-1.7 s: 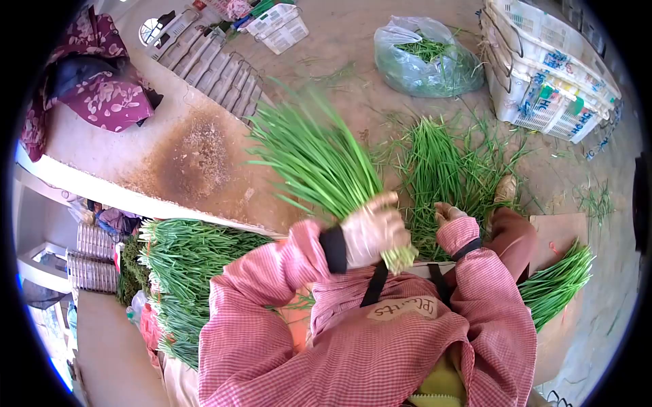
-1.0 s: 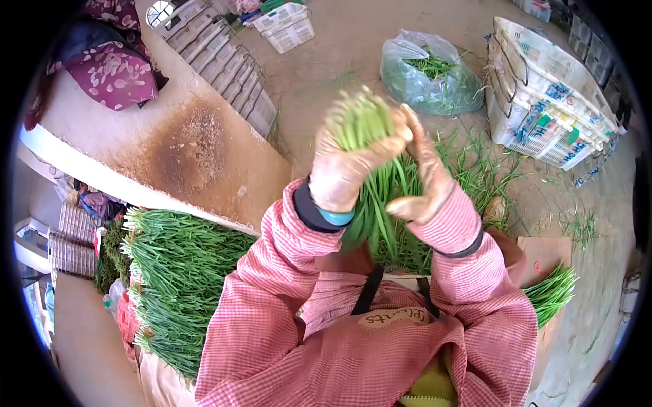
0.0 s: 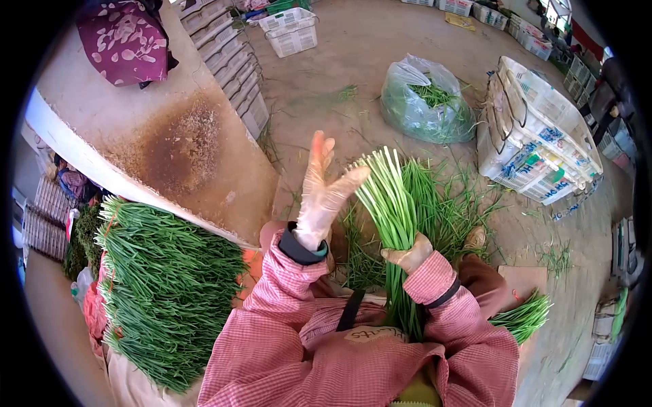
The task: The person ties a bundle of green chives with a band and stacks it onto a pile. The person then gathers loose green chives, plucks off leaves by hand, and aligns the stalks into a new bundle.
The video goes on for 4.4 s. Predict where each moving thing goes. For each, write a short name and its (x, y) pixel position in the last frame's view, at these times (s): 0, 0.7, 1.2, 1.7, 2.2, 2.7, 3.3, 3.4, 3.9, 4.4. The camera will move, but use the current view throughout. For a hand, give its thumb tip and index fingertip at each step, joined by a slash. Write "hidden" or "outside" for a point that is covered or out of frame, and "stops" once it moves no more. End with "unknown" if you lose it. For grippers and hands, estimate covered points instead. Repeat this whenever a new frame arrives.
bunch of green chives: (399, 234) (411, 242) (416, 248) (440, 255) (458, 280) (512, 337) (517, 326) (507, 333) (532, 314) (532, 314)
bunch of green chives: (426, 201) (426, 201) (426, 201) (426, 201) (426, 201) (426, 201) (426, 201) (426, 201) (426, 201) (414, 183)
left hand: (359, 171)/(321, 133) (394, 206)/(388, 185) (402, 214)/(407, 204) (272, 135)/(264, 109) (457, 153)/(461, 148) (540, 322)/(527, 301) (516, 334)/(524, 309) (531, 301)/(541, 276) (408, 176)/(396, 168) (417, 183)/(410, 181)
right hand: (383, 254)/(390, 232) (398, 253)/(406, 233) (407, 252)/(411, 236) (440, 268)/(424, 249) (466, 301)/(462, 280) (534, 336)/(534, 342) (527, 330)/(539, 329) (527, 336)/(537, 338) (444, 174)/(453, 171) (407, 172)/(413, 177)

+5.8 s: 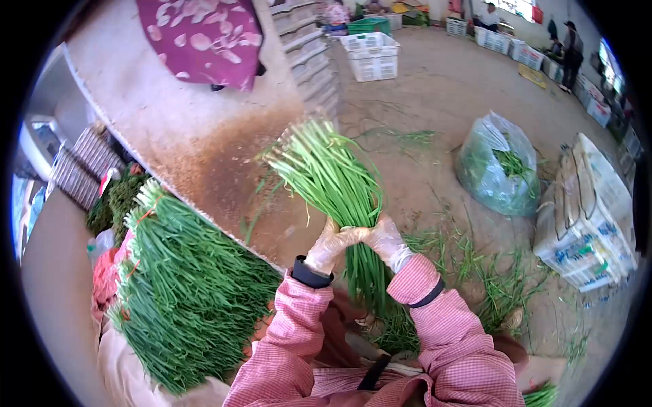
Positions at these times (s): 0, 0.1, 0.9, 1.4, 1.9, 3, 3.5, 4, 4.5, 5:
bunch of green chives: (351, 209) (422, 226) (450, 325) (520, 336) (487, 342) (428, 333) (401, 337) (379, 337) (373, 348) (360, 345)
left hand: (363, 233)/(354, 201) (409, 281)/(389, 219) (379, 313)/(393, 294) (419, 269)/(478, 254) (404, 312)/(435, 293) (357, 333)/(377, 315) (342, 351)/(363, 326) (334, 364)/(351, 346) (348, 378)/(350, 379) (338, 390)/(346, 379)
right hand: (344, 230)/(349, 210) (389, 239)/(394, 221) (515, 291)/(510, 293) (483, 345)/(519, 305) (497, 339)/(490, 323) (480, 342)/(487, 331) (520, 314)/(512, 316) (492, 319)/(487, 318) (426, 356)/(430, 340) (507, 333)/(502, 329)

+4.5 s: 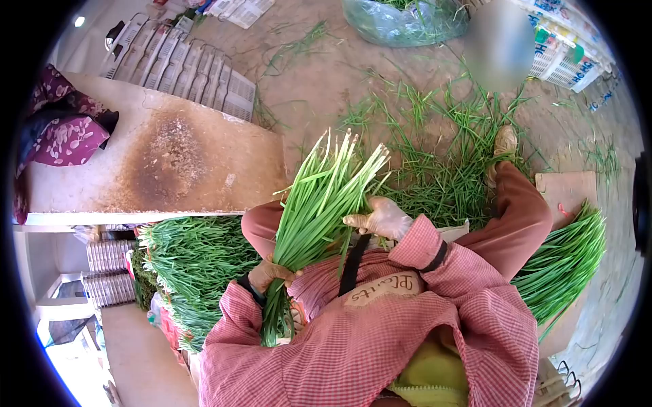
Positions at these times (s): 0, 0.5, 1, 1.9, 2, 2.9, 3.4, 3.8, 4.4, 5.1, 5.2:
bunch of green chives: (304, 232) (298, 235) (302, 241) (322, 240) (320, 237) (265, 161) (277, 178) (341, 240) (330, 234) (341, 247) (337, 243)
left hand: (288, 271)/(291, 271) (288, 287)/(295, 274) (299, 292)/(304, 287) (306, 289)/(313, 268) (304, 286)/(311, 263) (227, 184)/(238, 171) (238, 218)/(236, 165) (310, 302)/(296, 249) (340, 265)/(341, 245) (345, 293)/(354, 258) (345, 288)/(351, 258)
right hand: (351, 217)/(364, 198) (464, 152)/(458, 150) (424, 172)/(420, 173) (395, 187)/(390, 187) (462, 150)/(451, 154) (500, 92)/(486, 78) (352, 191)/(350, 193) (357, 160)/(326, 174) (405, 208)/(412, 203) (464, 129)/(458, 122) (475, 120)/(471, 115)

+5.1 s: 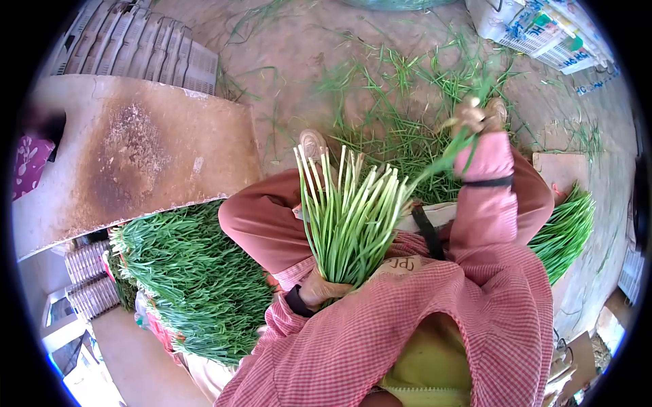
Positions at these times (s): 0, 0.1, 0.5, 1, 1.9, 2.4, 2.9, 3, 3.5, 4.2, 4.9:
bunch of green chives: (344, 239) (338, 235) (333, 234) (336, 236) (355, 235) (377, 241) (361, 225) (362, 221) (358, 218) (374, 225) (364, 236)
left hand: (356, 293)/(359, 250) (355, 286)/(355, 250) (358, 271)/(347, 244) (355, 271)/(347, 245) (369, 276)/(360, 244) (377, 284)/(377, 248) (353, 280)/(364, 240) (350, 279)/(364, 240) (303, 204)/(268, 160) (367, 232)/(387, 218) (364, 242)/(382, 211)
right hand: (481, 108)/(476, 100) (490, 98)/(484, 92) (359, 227)/(369, 197) (477, 103)/(465, 96) (452, 128)/(445, 123) (374, 150)/(321, 176) (449, 114)/(455, 100) (447, 141)/(454, 121) (385, 141)/(356, 147) (450, 161)/(412, 158) (372, 178)/(358, 149)

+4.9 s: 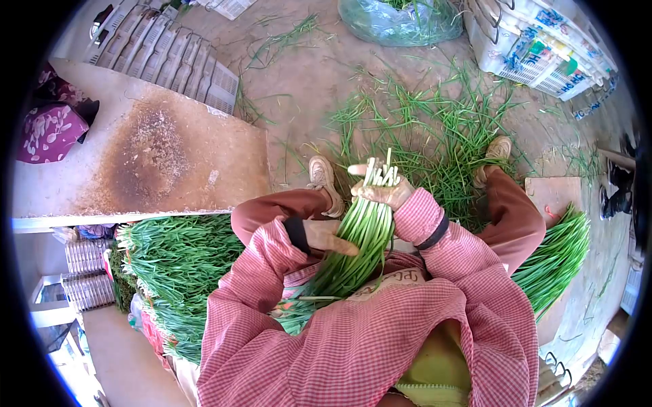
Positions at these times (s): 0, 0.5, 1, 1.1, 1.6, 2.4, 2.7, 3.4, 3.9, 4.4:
bunch of green chives: (357, 244) (353, 243) (259, 76) (225, 60) (345, 121) (200, 144) (155, 177) (279, 183) (297, 193) (320, 196)
left hand: (356, 248)/(375, 225) (385, 207)/(397, 200) (190, 2)/outside outside (280, 16)/(264, 0) (180, 164)/(193, 118) (143, 199)/(146, 170) (284, 245)/(288, 214) (287, 261)/(300, 221) (310, 261)/(326, 219)
right hand: (365, 193)/(356, 169) (363, 172)/(357, 151) (450, 204)/(450, 202) (469, 177)/(468, 167) (395, 73)/(396, 68) (227, 167)/(218, 110) (165, 195)/(154, 151) (311, 88)/outside (446, 67)/(450, 68) (357, 170)/(350, 157)

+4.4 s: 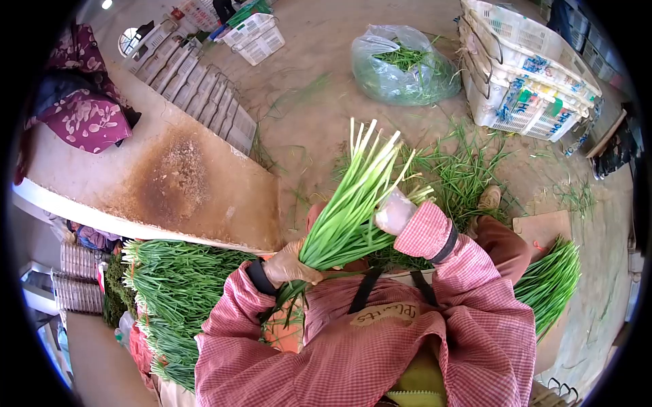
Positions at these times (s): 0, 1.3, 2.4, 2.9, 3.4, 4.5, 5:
bunch of green chives: (336, 229) (327, 242) (351, 255) (308, 222) (310, 234) (353, 249) (380, 262)
left hand: (325, 282)/(340, 249) (308, 294)/(324, 269) (328, 273)/(342, 246) (289, 246)/(306, 206) (291, 252)/(325, 221) (331, 297)/(351, 273) (364, 288)/(385, 266)
right hand: (366, 211)/(361, 201) (484, 180)/(487, 179) (389, 230)/(385, 215) (437, 204)/(447, 169) (379, 211)/(369, 177) (387, 212)/(359, 213) (381, 199)/(365, 208)

